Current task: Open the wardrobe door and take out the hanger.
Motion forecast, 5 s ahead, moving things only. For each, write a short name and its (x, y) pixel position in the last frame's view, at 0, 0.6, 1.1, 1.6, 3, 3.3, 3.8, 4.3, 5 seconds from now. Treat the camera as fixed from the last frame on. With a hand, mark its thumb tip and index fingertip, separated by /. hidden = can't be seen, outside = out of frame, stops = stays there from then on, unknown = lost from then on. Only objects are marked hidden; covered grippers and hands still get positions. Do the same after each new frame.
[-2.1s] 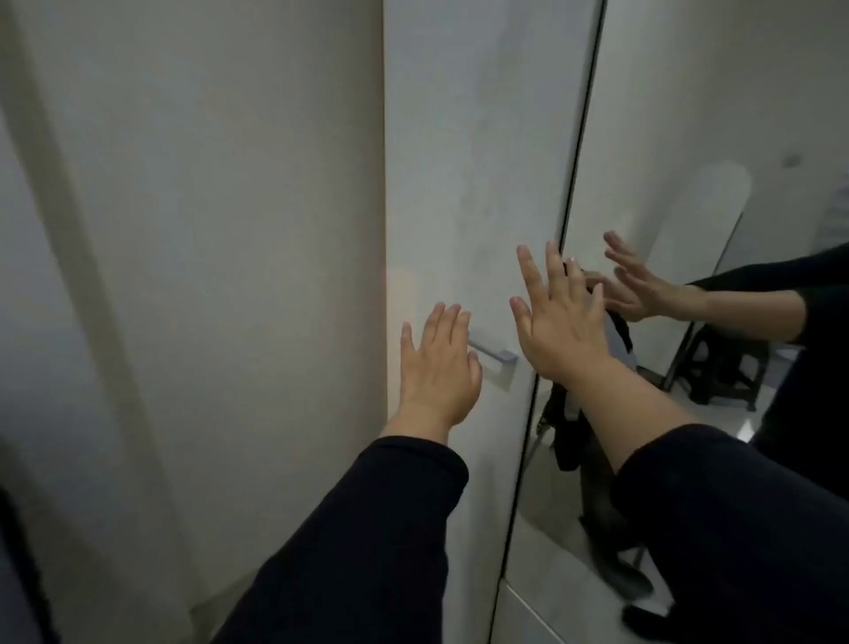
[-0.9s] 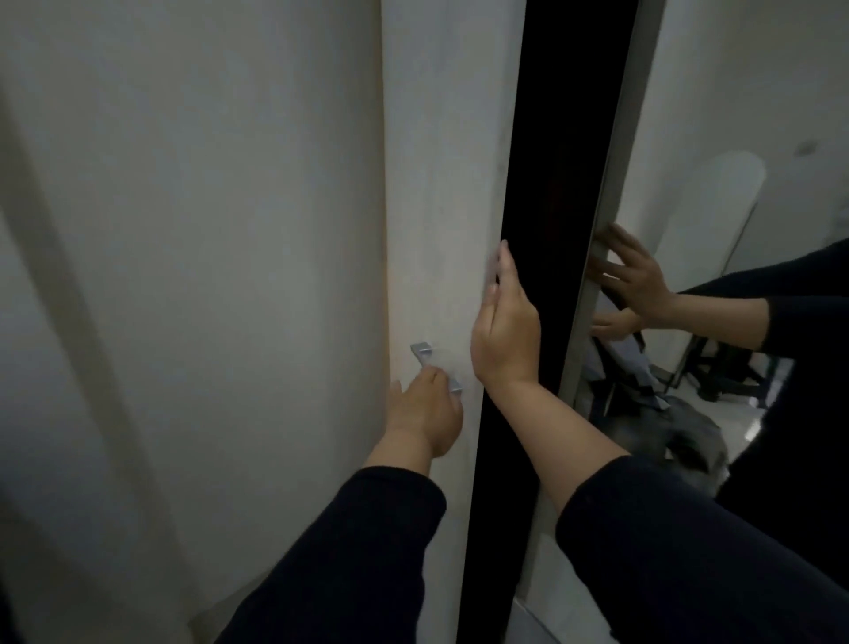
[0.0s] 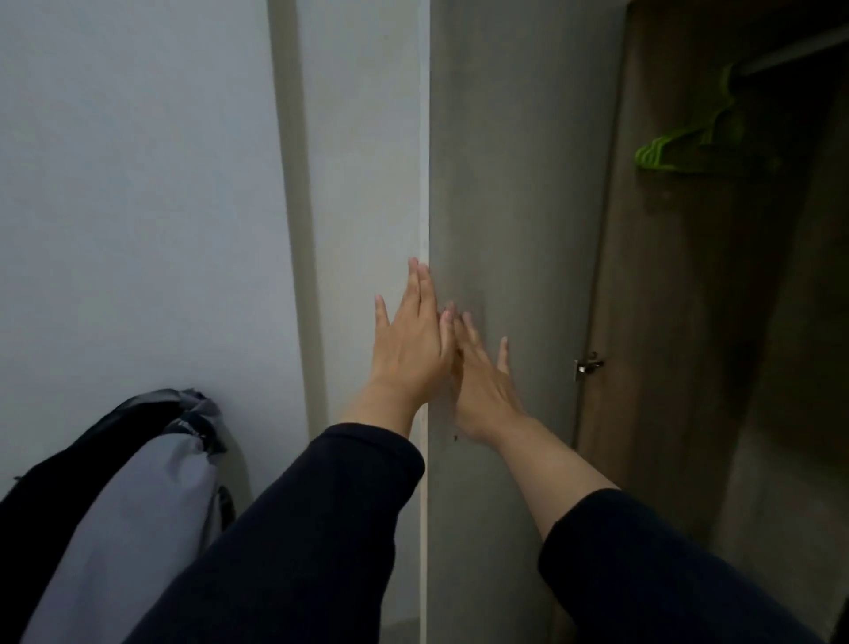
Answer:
white wardrobe door: (511, 292) (479, 263) (466, 249) (544, 176) stops
green plastic hanger: (716, 149) (716, 149) (716, 149) (716, 149) (720, 151) (733, 143) (755, 136) (727, 234) (636, 381)
left hand: (444, 308)/(417, 261) (402, 303)/(364, 256) (435, 289)/(424, 233) (607, 244)/(607, 196) (664, 177)/(674, 145) (666, 187)/(664, 161) (664, 197)/(666, 166) (685, 237)/(686, 204) (616, 329)/(619, 346)
right hand: (448, 382)/(449, 307) (438, 312)/(428, 258) (487, 310)/(469, 261) (668, 266)/(661, 212) (687, 162)/(694, 167) (706, 153)/(711, 159) (723, 151)/(724, 158) (736, 243)/(726, 246) (652, 349)/(664, 368)

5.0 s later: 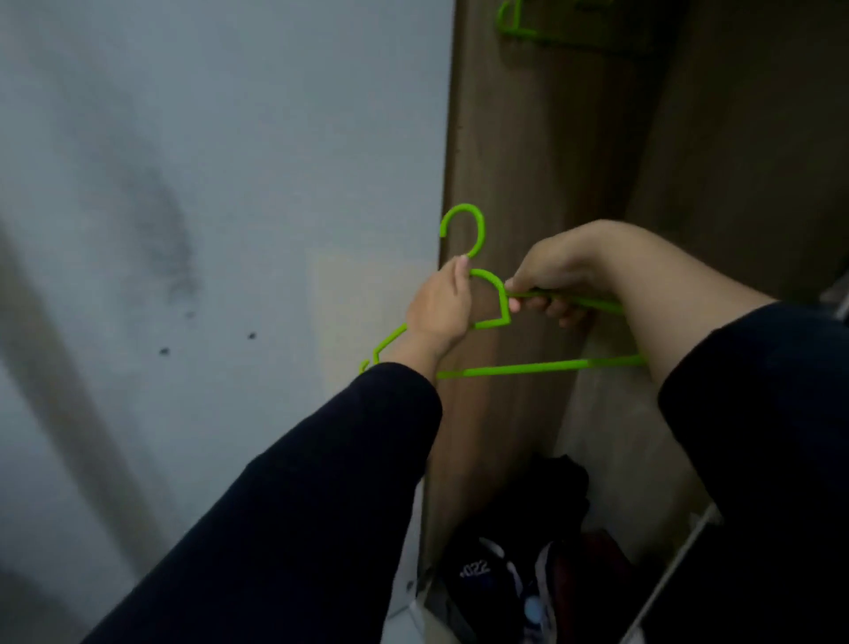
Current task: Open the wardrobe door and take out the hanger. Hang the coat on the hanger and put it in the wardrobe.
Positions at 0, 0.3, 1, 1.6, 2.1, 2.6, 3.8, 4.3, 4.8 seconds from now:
green plastic hanger: (484, 325) (282, 390) outside outside outside outside (99, 566) (402, 475) (404, 480)
left hand: (462, 255)/(467, 277) (275, 308)/(283, 332) outside outside outside outside outside outside/(60, 212) outside
right hand: (502, 282)/(514, 308) (300, 329)/(321, 364) outside outside outside outside (207, 397)/(250, 454) (445, 322)/(451, 374) (455, 300)/(463, 364)

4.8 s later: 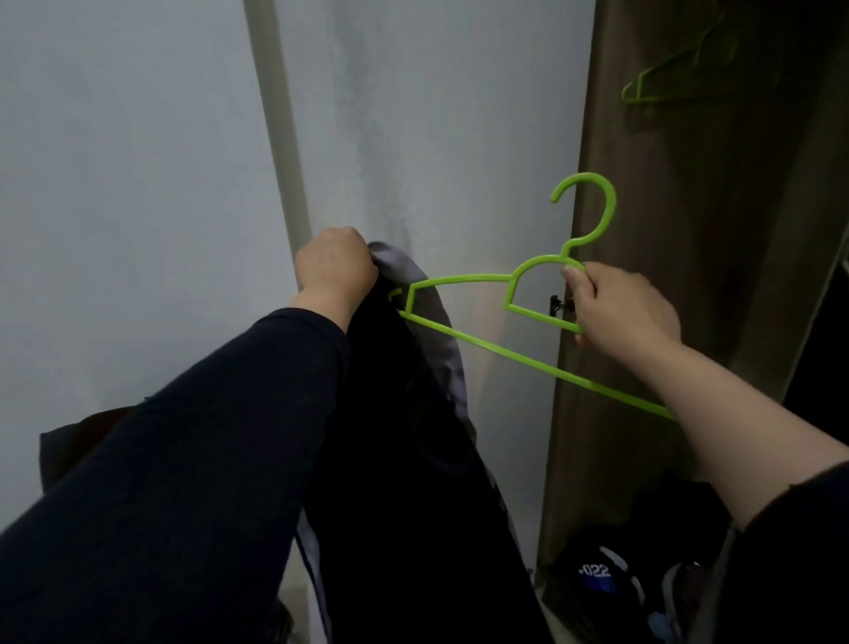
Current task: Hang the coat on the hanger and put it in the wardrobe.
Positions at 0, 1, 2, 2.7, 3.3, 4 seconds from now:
green plastic hanger: (544, 312) (439, 285) (379, 243) (388, 264) (459, 207) (529, 249)
grey and navy jacket: (405, 465) (371, 421) (377, 410) (418, 398) (468, 370) (499, 372)
left hand: (352, 254)/(347, 251) (395, 241)/(385, 233) (345, 214)/(332, 213) (360, 239)/(336, 245) (431, 184)/(396, 208) (425, 165)/(422, 181)
right hand: (569, 261)/(575, 299) (467, 237)/(472, 281) (523, 318)/(517, 318) (539, 177)/(533, 204) (513, 195)/(524, 159) (559, 218)/(544, 186)

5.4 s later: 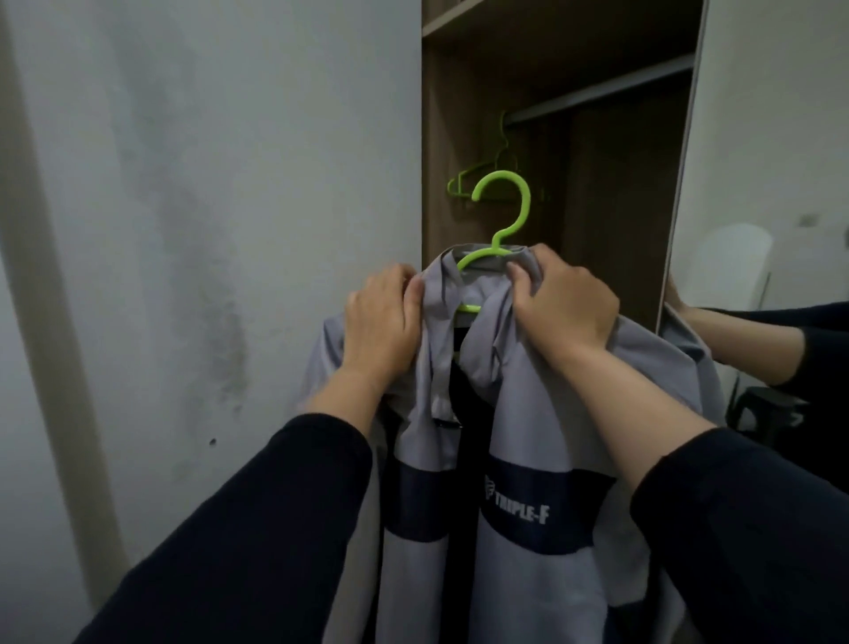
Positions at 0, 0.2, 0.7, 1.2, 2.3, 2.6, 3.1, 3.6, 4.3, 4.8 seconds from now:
green plastic hanger: (486, 295) (492, 271) (497, 264) (483, 262) (504, 247) (533, 223) (600, 159) (604, 145) (587, 153) (565, 161)
green plastic hanger: (494, 170) (494, 170) (494, 170) (494, 170) (494, 170) (494, 170) (494, 170) (504, 177) (512, 167) (498, 237)
grey and navy jacket: (491, 471) (493, 442) (492, 410) (508, 419) (543, 383) (565, 347) (614, 281) (626, 259) (610, 275) (591, 332)
left hand: (420, 279)/(410, 284) (384, 303)/(351, 292) (388, 279)/(394, 283) (447, 315)/(421, 282) (489, 225)/(502, 245) (523, 210)/(531, 229) (547, 183)/(555, 167) (495, 173)/(500, 149) (487, 170)/(491, 175) (470, 240)/(475, 237)
right hand: (516, 258)/(525, 263) (527, 236)/(532, 242) (533, 227)/(549, 239) (521, 220)/(548, 233) (541, 213)/(563, 213) (558, 189)/(577, 181) (629, 118)/(638, 106) (627, 111)/(634, 107) (608, 139)/(623, 122) (529, 224)/(535, 226)

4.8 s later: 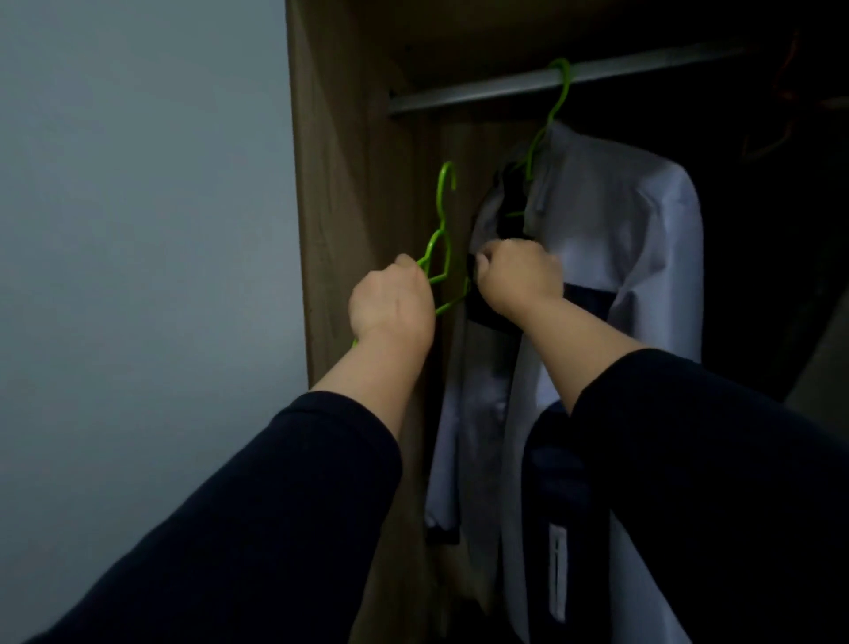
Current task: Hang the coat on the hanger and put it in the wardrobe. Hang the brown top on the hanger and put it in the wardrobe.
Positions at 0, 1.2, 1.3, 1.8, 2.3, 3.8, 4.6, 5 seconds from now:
green plastic hanger: (431, 276) outside hidden hidden hidden hidden hidden hidden

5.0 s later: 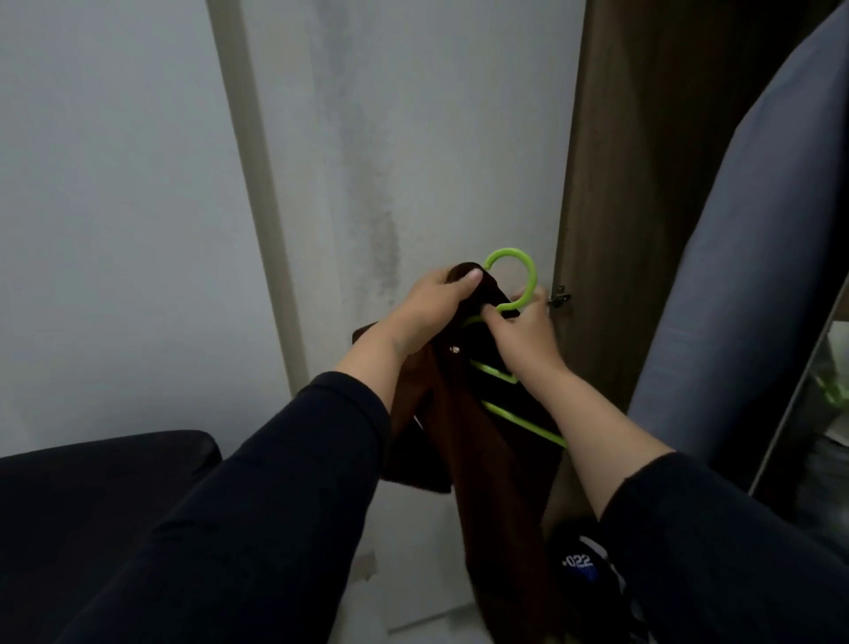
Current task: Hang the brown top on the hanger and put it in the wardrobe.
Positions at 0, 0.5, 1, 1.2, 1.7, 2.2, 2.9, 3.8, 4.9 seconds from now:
green plastic hanger: (494, 368) (493, 345) (462, 340) (451, 336) (394, 320) (369, 299) (357, 287) (394, 282) (480, 310)
brown top: (478, 458) (490, 465) (430, 448) (419, 444) (417, 437) (422, 431) (406, 416) (421, 425) (473, 457)
left hand: (477, 276)/(486, 287) (415, 308)/(418, 298) (456, 296)/(429, 299) (431, 288)/(413, 289) (360, 281)/(357, 289) (334, 286)/(332, 292) (316, 276)/(314, 269) (352, 263)/(349, 255) (399, 301)/(392, 298)
right hand: (484, 302)/(502, 297) (496, 284)/(513, 313) (487, 294)/(487, 323) (491, 322)/(499, 320) (502, 346)/(501, 361) (505, 281)/(489, 277) (501, 250)/(483, 245) (467, 275)/(481, 256) (504, 269)/(499, 275)

